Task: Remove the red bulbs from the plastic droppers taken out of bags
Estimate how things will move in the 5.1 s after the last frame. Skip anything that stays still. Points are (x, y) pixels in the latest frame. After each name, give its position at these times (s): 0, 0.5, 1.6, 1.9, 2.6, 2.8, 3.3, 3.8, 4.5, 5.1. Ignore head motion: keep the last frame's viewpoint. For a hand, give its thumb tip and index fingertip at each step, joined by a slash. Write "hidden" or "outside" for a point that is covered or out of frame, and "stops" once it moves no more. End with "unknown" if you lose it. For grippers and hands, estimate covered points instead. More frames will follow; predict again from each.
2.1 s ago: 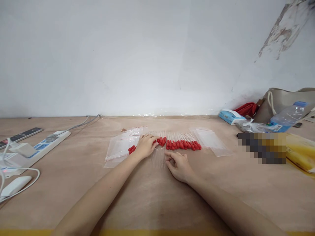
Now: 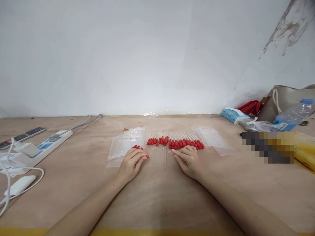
red dropper bulb: (147, 156) (132, 141) hidden hidden hidden hidden hidden hidden hidden hidden
clear dropper tube: (171, 152) (167, 158) hidden hidden hidden hidden hidden hidden hidden hidden
red dropper bulb: (149, 142) (149, 142) (151, 140) (149, 138) (159, 159) (160, 161) (156, 162) (135, 141) (134, 148) hidden
clear dropper tube: (152, 134) (152, 134) (154, 133) (153, 132) (167, 160) (166, 161) (170, 162) (171, 153) hidden hidden
left hand: (146, 157)/(149, 156) (131, 144)/(130, 139) (152, 141)/(148, 142) (150, 138)/(146, 141) (157, 161)/(158, 159) (160, 164)/(163, 157) (154, 161)/(155, 163) (135, 144)/(137, 139) (140, 146)/(139, 148) (149, 141)/(147, 141)
right hand: (177, 157)/(171, 152) (175, 156)/(169, 154) (174, 153)/(172, 151) (174, 153)/(172, 151) (169, 161)/(165, 158) (168, 162)/(164, 159) (173, 161)/(170, 161) (176, 154)/(173, 153) (165, 166)/(167, 155) (172, 156)/(170, 154)

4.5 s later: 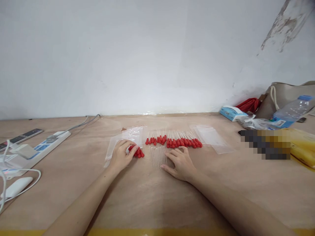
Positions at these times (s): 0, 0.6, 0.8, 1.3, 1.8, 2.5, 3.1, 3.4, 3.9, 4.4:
red dropper bulb: (147, 141) (147, 140) (141, 134) (155, 158) (158, 162) (158, 168) (125, 140) (133, 143) hidden hidden
clear dropper tube: (149, 134) (150, 132) (148, 128) (163, 157) (164, 162) (164, 168) (169, 151) (168, 157) hidden hidden
left hand: (137, 146)/(137, 148) (147, 141)/(144, 141) (141, 137)/(140, 137) (152, 160)/(153, 159) (160, 164)/(162, 160) (159, 168)/(159, 168) (125, 142)/(127, 137) (133, 146)/(132, 144) (133, 145)/(133, 145) (151, 144)/(147, 143)
right hand: (163, 166)/(164, 155) (169, 156)/(168, 153) (171, 154)/(168, 151) (166, 162)/(162, 152) (166, 162)/(162, 161) (169, 167)/(163, 167) (176, 156)/(170, 152) (176, 155)/(172, 156) (163, 163)/(166, 155) (167, 158)/(168, 151)

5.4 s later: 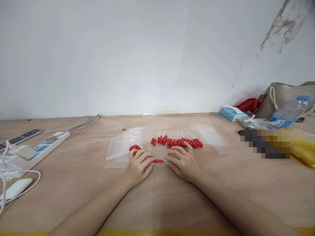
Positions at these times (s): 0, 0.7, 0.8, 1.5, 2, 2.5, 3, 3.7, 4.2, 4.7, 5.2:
red dropper bulb: (158, 161) (160, 168) (159, 169) (136, 144) (142, 147) hidden hidden hidden hidden hidden hidden
clear dropper tube: (166, 161) (166, 168) (165, 169) (169, 150) (169, 158) hidden hidden hidden hidden hidden hidden
red dropper bulb: (153, 141) (153, 141) (153, 141) (153, 141) (153, 141) (153, 141) (152, 141) (149, 146) (158, 159) (158, 164) (159, 167)
clear dropper tube: (155, 134) (155, 134) (155, 134) (155, 134) (155, 134) (155, 134) (155, 134) (160, 146) (165, 160) (164, 165) (165, 167)
left hand: (153, 162)/(156, 160) (158, 167)/(157, 167) (157, 167)/(157, 169) (133, 148)/(137, 143) (140, 153)/(141, 151) (146, 154)/(145, 151) (152, 140)/(149, 142) (148, 146)/(146, 147) (158, 163)/(159, 156) (159, 165)/(157, 164) (160, 168)/(156, 167)
right hand: (168, 162)/(165, 158) (168, 169)/(164, 166) (168, 169)/(164, 167) (177, 154)/(171, 149) (172, 157)/(170, 156) (164, 166)/(166, 158) (168, 160)/(168, 153) (171, 156)/(175, 140) (167, 162)/(163, 158) (166, 165)/(166, 165) (170, 166)/(165, 168)

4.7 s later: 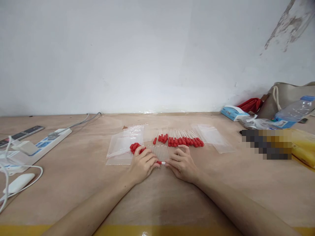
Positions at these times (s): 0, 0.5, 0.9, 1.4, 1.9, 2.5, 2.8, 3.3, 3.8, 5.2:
red dropper bulb: (158, 162) (159, 165) (158, 167) (124, 138) (130, 145) hidden hidden hidden hidden hidden
clear dropper tube: (164, 163) (165, 165) (165, 166) (170, 149) (169, 156) hidden hidden hidden hidden hidden
red dropper bulb: (155, 140) (155, 140) (155, 140) (155, 140) (155, 140) (156, 139) (149, 136) (157, 159) (158, 162) (131, 143)
clear dropper tube: (157, 132) (157, 132) (157, 132) (157, 132) (157, 132) (158, 132) (155, 126) (165, 159) (164, 163) (171, 151)
left hand: (159, 163)/(157, 162) (160, 166)/(157, 165) (159, 167)/(156, 169) (124, 139)/(126, 136) (128, 139)/(128, 135) (157, 140)/(152, 143) (147, 139)/(144, 140) (153, 160)/(153, 160) (158, 163)/(158, 162) (131, 141)/(131, 141)
right hand: (166, 163)/(166, 163) (170, 164)/(166, 166) (173, 166)/(164, 168) (176, 152)/(172, 150) (172, 157)/(171, 156) (172, 155)/(172, 151) (173, 154)/(173, 144) (168, 161)/(165, 156) (167, 164)/(165, 163) (176, 153)/(172, 152)

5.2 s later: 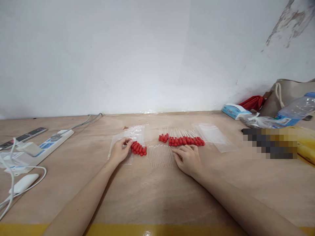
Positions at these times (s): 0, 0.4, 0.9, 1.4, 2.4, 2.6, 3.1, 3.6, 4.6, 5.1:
clear dropper tube: (172, 151) (171, 158) hidden hidden hidden hidden hidden hidden hidden hidden
red dropper bulb: (160, 138) (160, 138) (160, 137) (152, 140) (161, 166) (161, 167) (156, 164) (131, 139) hidden hidden
clear dropper tube: (161, 130) (161, 130) (162, 130) (161, 135) (166, 166) (167, 167) (168, 160) (177, 148) (175, 161) hidden
left hand: (132, 141)/(132, 141) (139, 142)/(139, 141) (165, 137)/(163, 137) (154, 142)/(155, 142) (158, 165)/(158, 167) (158, 166)/(156, 169) (152, 162)/(151, 167) (129, 141)/(130, 137) (161, 143)/(160, 139) (162, 139)/(162, 140)
right hand: (177, 153)/(173, 152) (168, 159)/(170, 152) (173, 155)/(170, 151) (175, 152)/(175, 141) (169, 165)/(167, 165) (169, 166)/(167, 164) (178, 158)/(173, 158) (185, 152)/(182, 151) (178, 154)/(173, 153) (178, 155)/(175, 151)

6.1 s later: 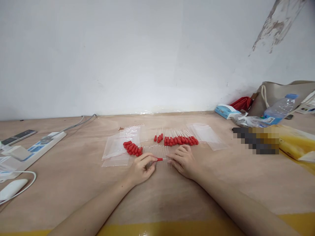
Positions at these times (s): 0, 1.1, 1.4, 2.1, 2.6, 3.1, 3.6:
red dropper bulb: (159, 159) (124, 139) (128, 140) hidden hidden hidden hidden
clear dropper tube: (167, 159) (175, 152) (172, 156) hidden hidden hidden hidden
clear dropper with red bulb: (156, 136) (156, 136) (156, 136) (156, 136) (156, 134) (150, 137) (159, 154)
left hand: (154, 163)/(159, 161) (123, 142)/(122, 136) (126, 142)/(125, 142) (148, 140)/(146, 141) (155, 138)/(152, 141) (142, 147)/(143, 147) (146, 159)/(148, 158)
right hand: (169, 160)/(166, 157) (182, 155)/(177, 152) (175, 156)/(172, 153) (178, 156)/(171, 150) (178, 156)/(172, 150) (170, 176)/(169, 150) (173, 166)/(177, 139)

